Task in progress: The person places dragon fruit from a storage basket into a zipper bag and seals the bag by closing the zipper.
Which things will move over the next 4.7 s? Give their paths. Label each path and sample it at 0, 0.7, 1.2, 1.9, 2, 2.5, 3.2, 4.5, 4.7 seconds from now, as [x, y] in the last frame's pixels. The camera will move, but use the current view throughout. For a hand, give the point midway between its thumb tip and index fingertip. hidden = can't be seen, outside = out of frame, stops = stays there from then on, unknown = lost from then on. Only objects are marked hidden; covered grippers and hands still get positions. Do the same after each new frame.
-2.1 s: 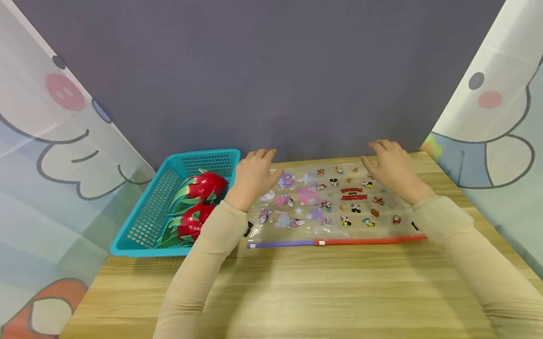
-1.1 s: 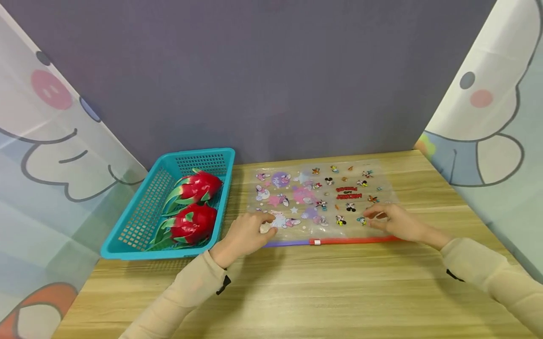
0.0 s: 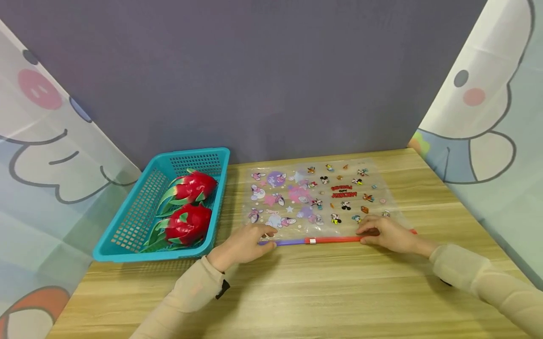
clear bag with red zipper: [352, 197] [353, 197] [351, 196] [338, 194] [336, 193] [330, 198] [325, 198] [317, 192] [316, 193]
left hand: [275, 242] [275, 248] [277, 247] [289, 217] [292, 208] [293, 191] [287, 192] [266, 196] [269, 197]
right hand: [361, 243] [360, 241] [355, 237] [332, 218] [324, 217] [305, 212] [323, 200] [334, 171] [325, 174]

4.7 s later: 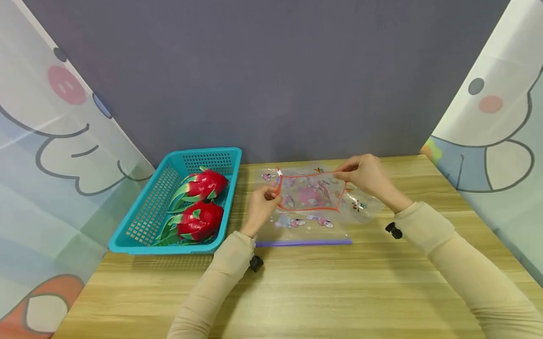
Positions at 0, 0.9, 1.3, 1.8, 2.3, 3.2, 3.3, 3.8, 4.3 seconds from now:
left hand: [280, 197] [275, 228] [240, 218] [202, 212] [198, 217] [196, 220] stops

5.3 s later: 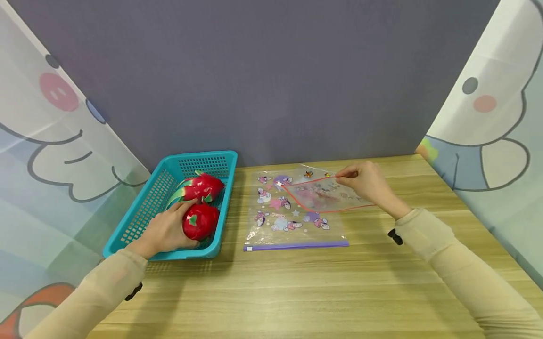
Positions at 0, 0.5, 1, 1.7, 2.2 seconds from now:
red dragon fruit: [196, 223] [192, 214] [191, 203] [203, 191] [222, 192]
left hand: [192, 224] [186, 216] [186, 204] [199, 190] [220, 189]

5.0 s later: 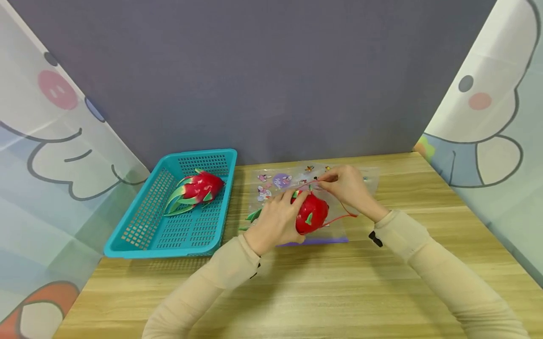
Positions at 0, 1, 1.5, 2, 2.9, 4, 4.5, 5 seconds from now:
clear bag with red zipper: [333, 195] [339, 192] [349, 187] [351, 188] [338, 194] [333, 192] stops
red dragon fruit: [306, 213] [306, 197] [309, 192] [314, 195] [321, 199] [320, 200] [320, 200] [325, 198]
left hand: [308, 216] [310, 197] [315, 192] [324, 192] [323, 197] [294, 184] [305, 189] [300, 187]
right hand: [319, 185] [314, 182] [318, 179] [327, 176] [330, 169] [340, 157] [342, 157] [346, 157]

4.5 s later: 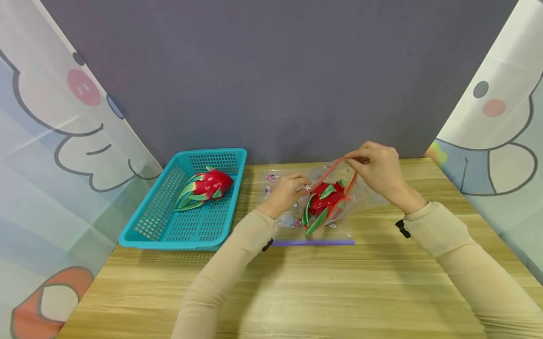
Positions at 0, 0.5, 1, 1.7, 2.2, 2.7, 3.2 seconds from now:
clear bag with red zipper: [341, 191] [341, 191] [344, 184] [341, 181] [340, 180] [343, 160] [354, 148]
red dragon fruit: [327, 201] [330, 199] [341, 189] [344, 186] [341, 186] [344, 175] [347, 169]
left hand: [311, 189] [306, 187] [307, 169] [308, 165] [309, 163] [306, 152] [316, 124]
right hand: [349, 159] [352, 158] [362, 153] [368, 194] [363, 190] [385, 156] [404, 117]

